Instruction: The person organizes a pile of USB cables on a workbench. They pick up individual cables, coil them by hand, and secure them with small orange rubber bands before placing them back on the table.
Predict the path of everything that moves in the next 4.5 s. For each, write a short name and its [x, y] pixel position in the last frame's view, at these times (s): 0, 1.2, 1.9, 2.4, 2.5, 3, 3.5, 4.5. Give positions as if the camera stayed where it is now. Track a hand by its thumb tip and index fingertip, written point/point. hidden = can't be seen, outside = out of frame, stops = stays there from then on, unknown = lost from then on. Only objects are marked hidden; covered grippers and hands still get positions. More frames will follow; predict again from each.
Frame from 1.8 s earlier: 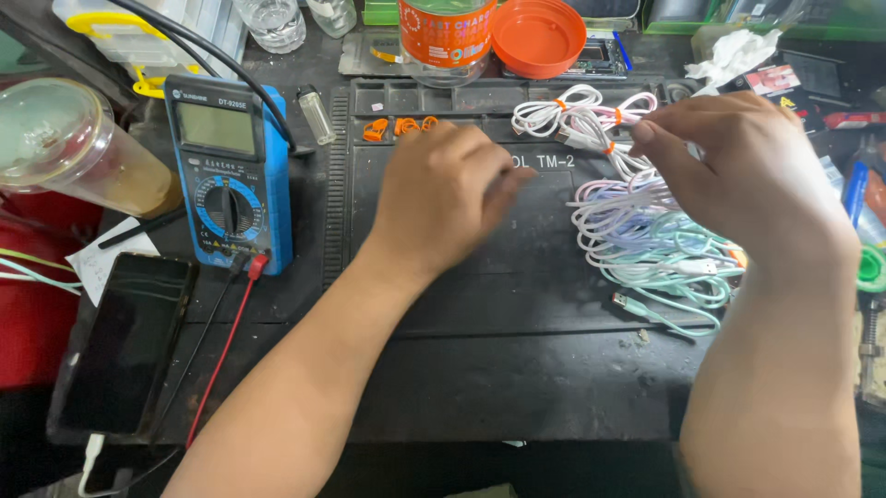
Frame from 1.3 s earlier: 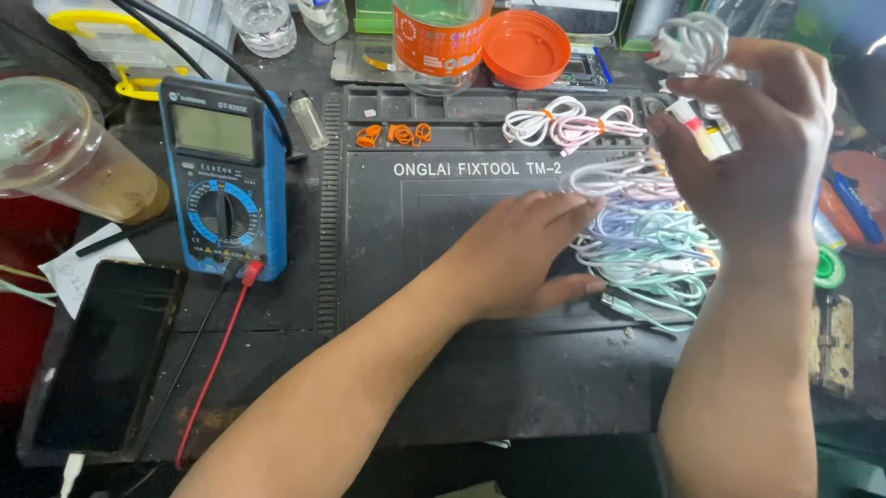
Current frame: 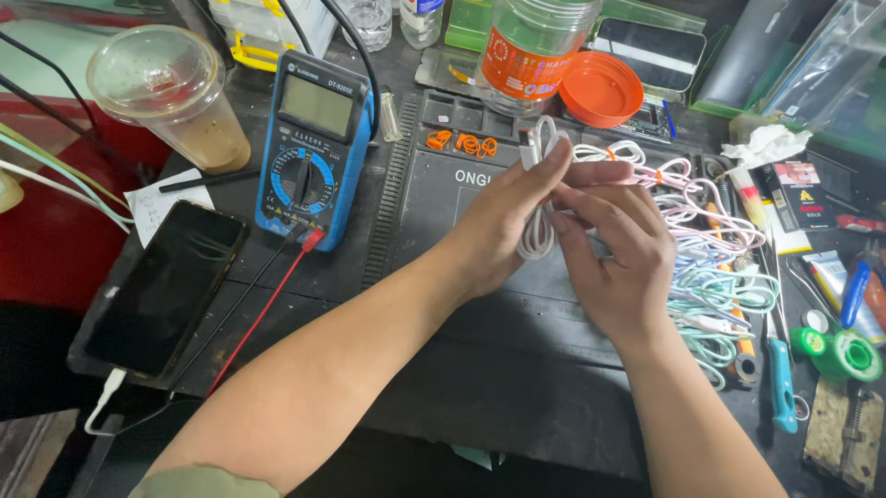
white USB cable: [540, 194] [555, 201] [571, 210] [568, 204] [566, 203] [565, 211] [574, 211] [569, 219]
orange cable tie: hidden hidden hidden [567, 233] [574, 233] [591, 262] [580, 243] [588, 246]
left hand: [581, 147]/[608, 166] [578, 164]/[587, 205] [593, 181]/[589, 220] [592, 181]/[583, 219] [587, 175]/[587, 212] [595, 185]/[584, 254] [599, 185]/[586, 243] [602, 191]/[583, 235]
right hand: [560, 207]/[555, 183] [564, 211]/[573, 214] [580, 236]/[582, 236] [585, 240]/[578, 246] [591, 243]/[582, 250] [601, 232]/[585, 262] [586, 252]/[581, 243] [607, 247]/[600, 256]

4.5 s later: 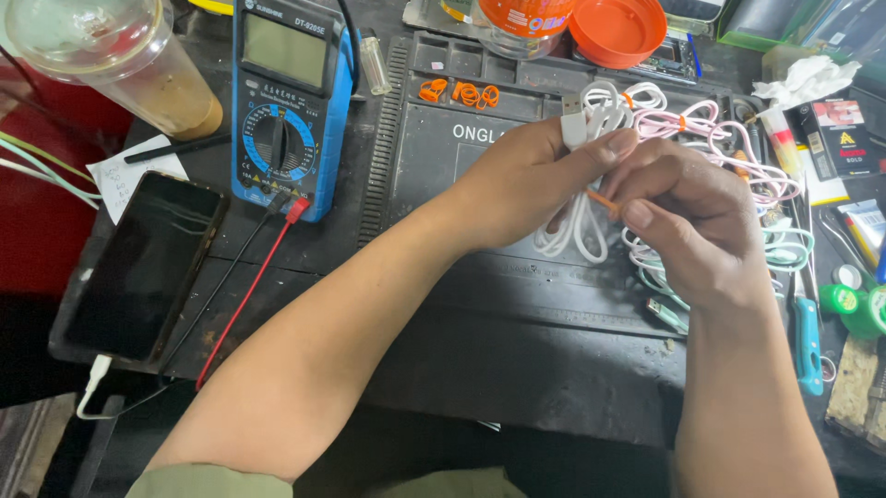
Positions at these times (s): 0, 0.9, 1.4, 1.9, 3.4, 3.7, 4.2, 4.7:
white USB cable: [584, 173] [521, 86] [508, 62] [591, 101] [610, 105] [640, 119] [638, 137] [673, 247]
orange cable tie: [604, 203] [558, 186] [568, 203] [716, 159] [627, 154] [636, 162] [649, 160] [693, 208]
left hand: [626, 137]/[600, 191] [546, 64]/[529, 126] [503, 13]/[523, 72] [606, 125]/[591, 113] [619, 147]/[623, 157] [632, 162]/[632, 166] [643, 166]/[643, 152] [669, 223]/[660, 197]
right hand: [628, 204]/[618, 215] [563, 214]/[579, 221] [573, 196]/[573, 199] [712, 174]/[721, 157] [659, 168]/[649, 132] [630, 162]/[636, 149] [645, 153]/[662, 162] [703, 206]/[705, 224]

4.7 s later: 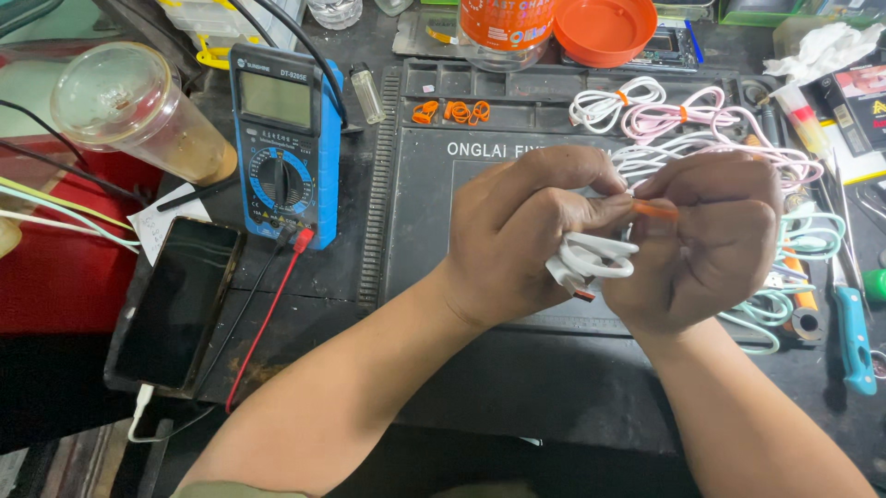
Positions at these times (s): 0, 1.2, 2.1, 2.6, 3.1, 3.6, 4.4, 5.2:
white USB cable: [592, 260] [484, 88] [685, 160] stops
pink USB cable: [677, 113] [677, 113] [677, 113] [662, 122] [574, 146] [530, 173] [527, 176] [511, 135]
orange cable tie: [682, 112] [682, 112] [682, 112] [639, 131] [589, 152] [533, 176] hidden hidden
left hand: [625, 229]/[614, 203] [460, 115]/[478, 63] [581, 216]/[605, 133] [575, 201]/[575, 144] [564, 119]/[589, 83] [540, 128]/[581, 109] [565, 133]/[578, 146] [536, 105]/[539, 150]
right hand: [667, 207]/[676, 224] [742, 110]/[741, 119] [780, 111]/[788, 103] [687, 131]/[689, 112] [571, 158]/[588, 143] [547, 175]/[544, 156] [542, 186]/[546, 191] [533, 215]/[523, 210]

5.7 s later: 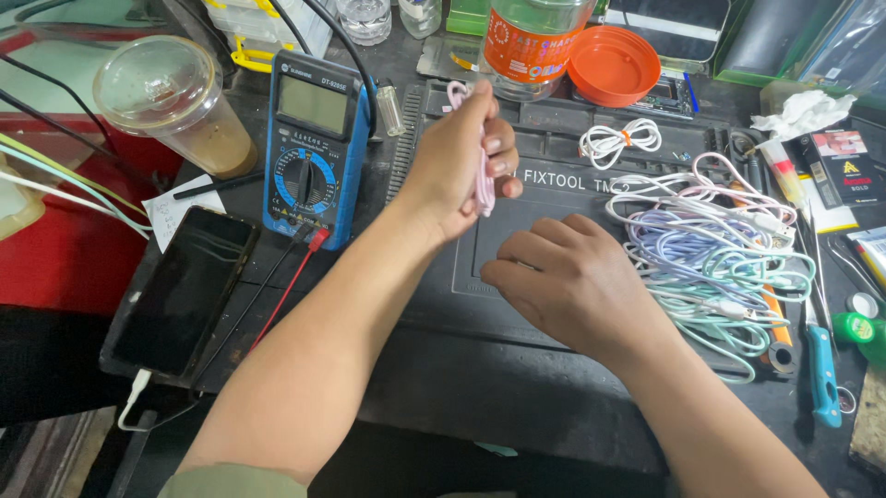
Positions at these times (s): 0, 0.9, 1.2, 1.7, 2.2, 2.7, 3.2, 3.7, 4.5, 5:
pink USB cable: [473, 149] [559, 178] [548, 164] [516, 137] [498, 132] [609, 227] [712, 207] stops
white USB cable: [620, 141] [620, 141] [620, 141] [620, 141] [620, 141] [620, 141] [620, 141] [602, 145] [529, 204] [531, 187]
orange cable tie: hidden [589, 175] [602, 177] [538, 123] hidden hidden hidden hidden hidden hidden
orange cable tie: [626, 137] [626, 137] [626, 137] [626, 137] [626, 137] [626, 137] [626, 137] [620, 134] [528, 209] hidden
left hand: [492, 90]/[502, 122] [603, 190]/[608, 174] [591, 173]/[594, 165] [534, 145]/[534, 137] [463, 146]/[474, 143] [599, 221]/[606, 112] [582, 177]/[582, 92] [555, 163]/[548, 98] [555, 125]/[595, 137] [551, 136]/[575, 152]
right hand: [496, 261]/[498, 279] [610, 188]/[603, 183] [605, 182]/[617, 183] [607, 173]/[636, 166] [632, 167]/[652, 162] [587, 206]/[587, 200] [762, 148]/[802, 127] [628, 148]/[614, 121] [547, 215]/[544, 193] [552, 207]/[546, 218]

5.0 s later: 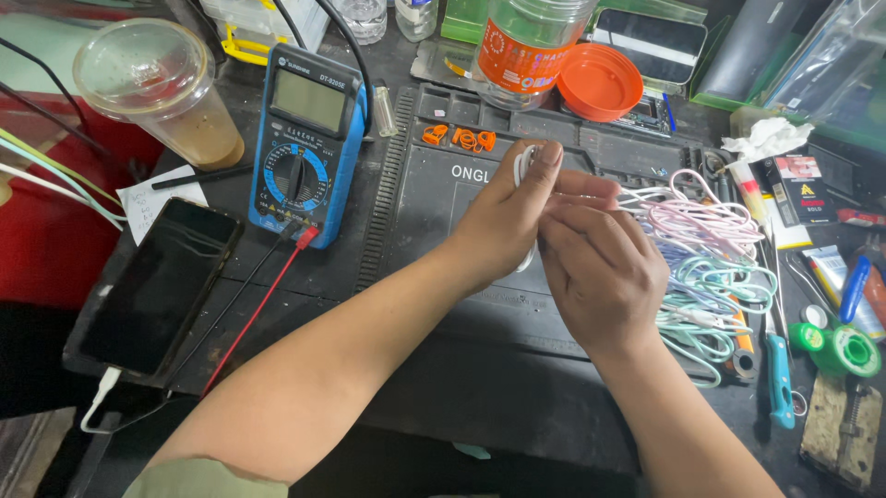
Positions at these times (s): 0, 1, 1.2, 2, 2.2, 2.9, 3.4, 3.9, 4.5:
white USB cable: [526, 194] [539, 205] [538, 193] [557, 218] [605, 227] [642, 203] stops
mint green USB cable: [695, 346] [695, 346] [695, 346] [695, 346] [695, 346] [695, 346] [695, 346] [695, 346] [669, 303]
pile of pastel USB cables: [706, 274] [706, 274] [706, 274] [706, 274] [706, 274] [706, 274] [706, 274] [706, 274] [658, 254]
orange cable tie: hidden hidden hidden hidden [659, 161] [746, 200] [507, 138] [499, 149] [499, 149]
left hand: [550, 146]/[569, 162] [571, 180]/[581, 167] [564, 178]/[575, 166] [567, 175]/[557, 172] [609, 221]/[596, 162] [633, 283]/[608, 274] [608, 326]/[592, 317] [578, 272]/[546, 268] [576, 288]/[544, 278]
right hand: [548, 215]/[541, 225] [547, 238]/[547, 245] [529, 259]/[533, 261] [552, 280]/[595, 173] [617, 233]/[663, 162] [728, 198]/[744, 203] [522, 146]/[518, 143] [653, 242]/[660, 155] [677, 330]/[658, 202]

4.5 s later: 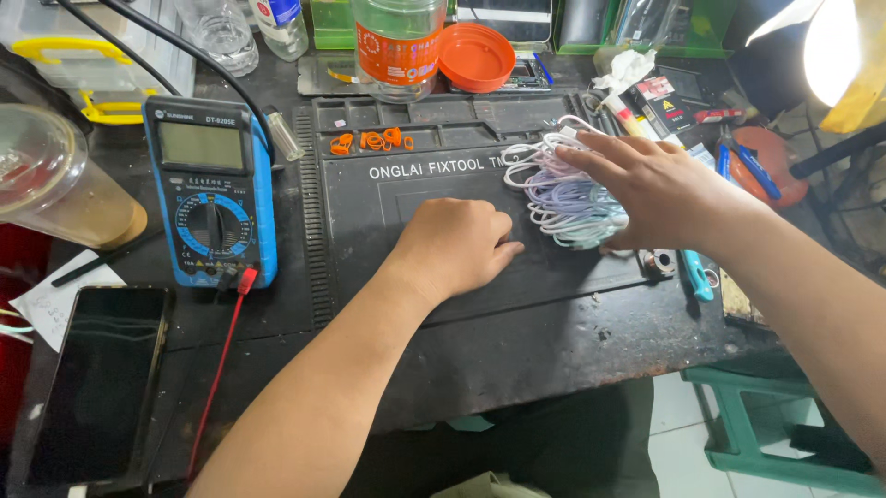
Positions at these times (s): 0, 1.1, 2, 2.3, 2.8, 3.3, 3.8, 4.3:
white USB cable: [547, 152] [590, 118] [588, 133] [588, 133] [588, 133] [588, 133] hidden hidden
mint green USB cable: [592, 230] [602, 210] [602, 210] [598, 209] [643, 205] [839, 173] [716, 46] [470, 155]
pile of pastel USB cables: [574, 194] [583, 172] stops
left hand: [517, 245]/[488, 246] [516, 242]/[486, 246] [504, 227]/[491, 221] [507, 231]/[493, 223] [511, 240]/[494, 233] [531, 261]/[516, 253] [467, 136]/[503, 146] [478, 136]/[488, 103]
right hand: [610, 253]/[561, 149] [610, 143]/[588, 104] [598, 225]/[622, 227] [604, 222]/[611, 214] [674, 212]/[666, 198] outside [800, 36]/[775, 22] [529, 144]/[528, 127]

